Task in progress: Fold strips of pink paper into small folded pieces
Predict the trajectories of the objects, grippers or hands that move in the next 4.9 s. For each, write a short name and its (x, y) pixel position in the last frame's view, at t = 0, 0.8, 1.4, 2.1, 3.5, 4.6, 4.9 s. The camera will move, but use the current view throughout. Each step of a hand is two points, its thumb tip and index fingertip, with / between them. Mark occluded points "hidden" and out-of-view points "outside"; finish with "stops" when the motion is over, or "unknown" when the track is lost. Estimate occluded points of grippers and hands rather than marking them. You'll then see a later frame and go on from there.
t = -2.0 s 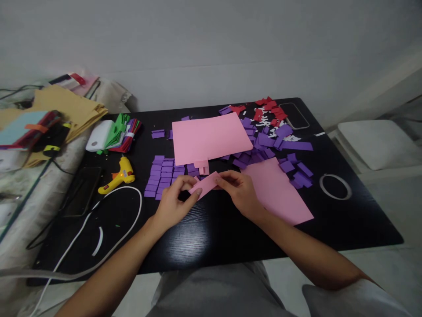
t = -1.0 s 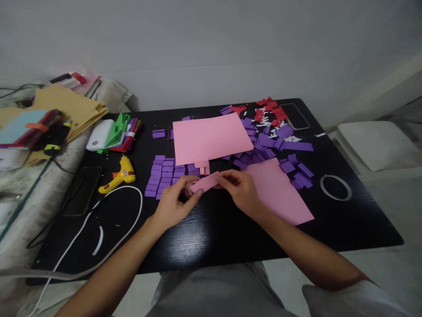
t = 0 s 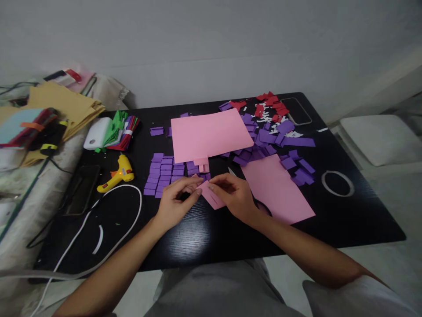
long pink paper strip: (213, 195) (213, 198) (213, 197) (211, 205) (196, 183) (199, 183) (198, 180)
left hand: (200, 190)/(203, 181) (201, 191)/(204, 188) (201, 191)/(205, 189) (200, 189)/(202, 189) (179, 174)/(178, 178) (183, 174)/(181, 180) (184, 172)/(181, 177)
right hand: (208, 186)/(209, 184) (209, 188)/(207, 186) (206, 188)/(205, 188) (203, 194)/(203, 196) (208, 190)/(212, 181) (205, 187)/(206, 186) (206, 185)/(209, 187)

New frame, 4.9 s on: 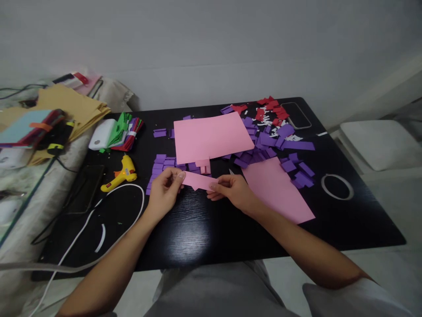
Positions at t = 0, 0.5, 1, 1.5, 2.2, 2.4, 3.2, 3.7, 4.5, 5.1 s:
long pink paper strip: (200, 181) (198, 181) (199, 180) (199, 181) (195, 191) (199, 196) (217, 165) (213, 169) (209, 171) (207, 170)
left hand: (186, 172)/(184, 178) (184, 171)/(182, 177) (185, 171)/(182, 177) (185, 173)/(183, 178) (183, 173)/(183, 179) (191, 178)/(190, 182) (196, 183)/(195, 178) (193, 187)/(198, 181) (193, 184)/(197, 178) (195, 190)/(205, 185)
right hand: (207, 186)/(211, 189) (207, 189)/(213, 179) (209, 185)/(215, 174) (210, 181)/(214, 185) (202, 201)/(208, 203) (201, 210)/(204, 207) (214, 176)/(218, 172) (213, 180)/(221, 168) (210, 182)/(216, 180) (208, 185)/(209, 185)

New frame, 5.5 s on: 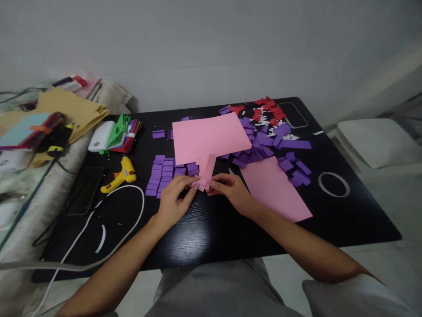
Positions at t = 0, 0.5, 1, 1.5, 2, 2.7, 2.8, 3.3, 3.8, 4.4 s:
long pink paper strip: (207, 170) (206, 170) (204, 170) (202, 171) (205, 171) (204, 170) (203, 170) (199, 173) (201, 179) (199, 173)
left hand: (196, 186)/(200, 180) (199, 185)/(197, 181) (202, 186)/(197, 186) (203, 187)/(196, 189) (201, 187)/(199, 180) (202, 186)/(200, 182) (202, 186)/(199, 183) (202, 187)/(195, 184) stops
right hand: (208, 183)/(207, 184) (206, 187)/(205, 186) (205, 191)/(205, 185) (205, 190)/(206, 185) (203, 193)/(205, 186) (204, 191)/(206, 187) (205, 190)/(206, 187) (205, 191)/(206, 186) (204, 193)/(205, 191) (206, 193)/(212, 175)

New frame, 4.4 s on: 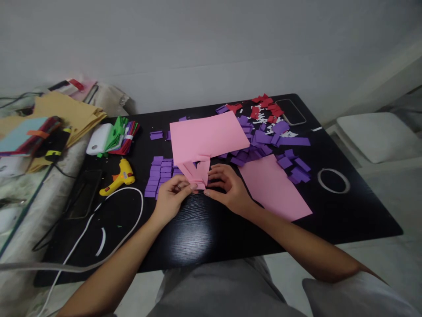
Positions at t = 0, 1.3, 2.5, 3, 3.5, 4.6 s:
long pink paper strip: (196, 173) (197, 170) (204, 171) stops
left hand: (197, 185)/(193, 186) (201, 185)/(191, 180) (201, 189)/(198, 183) (201, 191)/(199, 184) (200, 192)/(198, 184) (201, 195)/(199, 191)
right hand: (204, 193)/(209, 175) (204, 188)/(206, 181) (204, 194)/(204, 185) (204, 193)/(205, 186) (204, 193)/(205, 187) (205, 187)/(217, 178)

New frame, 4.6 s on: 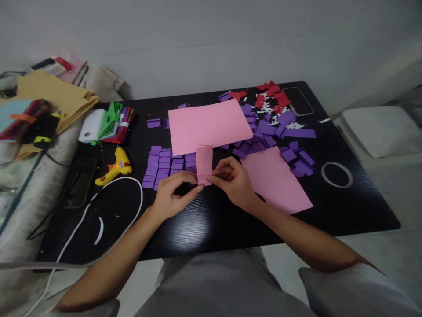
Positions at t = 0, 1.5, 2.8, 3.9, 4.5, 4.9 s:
long pink paper strip: (204, 163) (202, 170) (205, 193) (203, 166) stops
left hand: (201, 186)/(199, 183) (202, 181)/(196, 176) (197, 184)/(201, 184) (201, 181)/(199, 174) stops
right hand: (206, 179)/(218, 169) (204, 181)/(207, 169) (204, 183)/(205, 181) (205, 180)/(206, 173) (206, 179)/(205, 177) (205, 179)/(205, 177)

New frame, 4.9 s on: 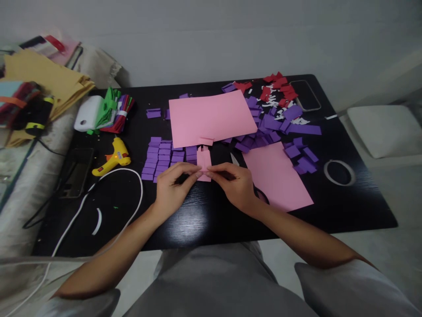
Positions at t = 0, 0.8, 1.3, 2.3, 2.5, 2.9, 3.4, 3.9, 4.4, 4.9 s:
long pink paper strip: (204, 163) (209, 159) (205, 160) (205, 202) (215, 213) (204, 188) (206, 188) stops
small folded pink paper piece: (204, 177) (183, 153) stops
left hand: (201, 173)/(200, 170) (185, 162)/(186, 157) (202, 175)/(201, 167) (202, 187)/(204, 186) (203, 185)/(205, 182) (204, 177)/(197, 166) (204, 175)/(198, 167) stops
right hand: (206, 173)/(206, 170) (210, 167)/(212, 161) (210, 172)/(208, 170) (207, 196)/(202, 187) (205, 195)/(199, 183) (205, 175)/(208, 171) stops

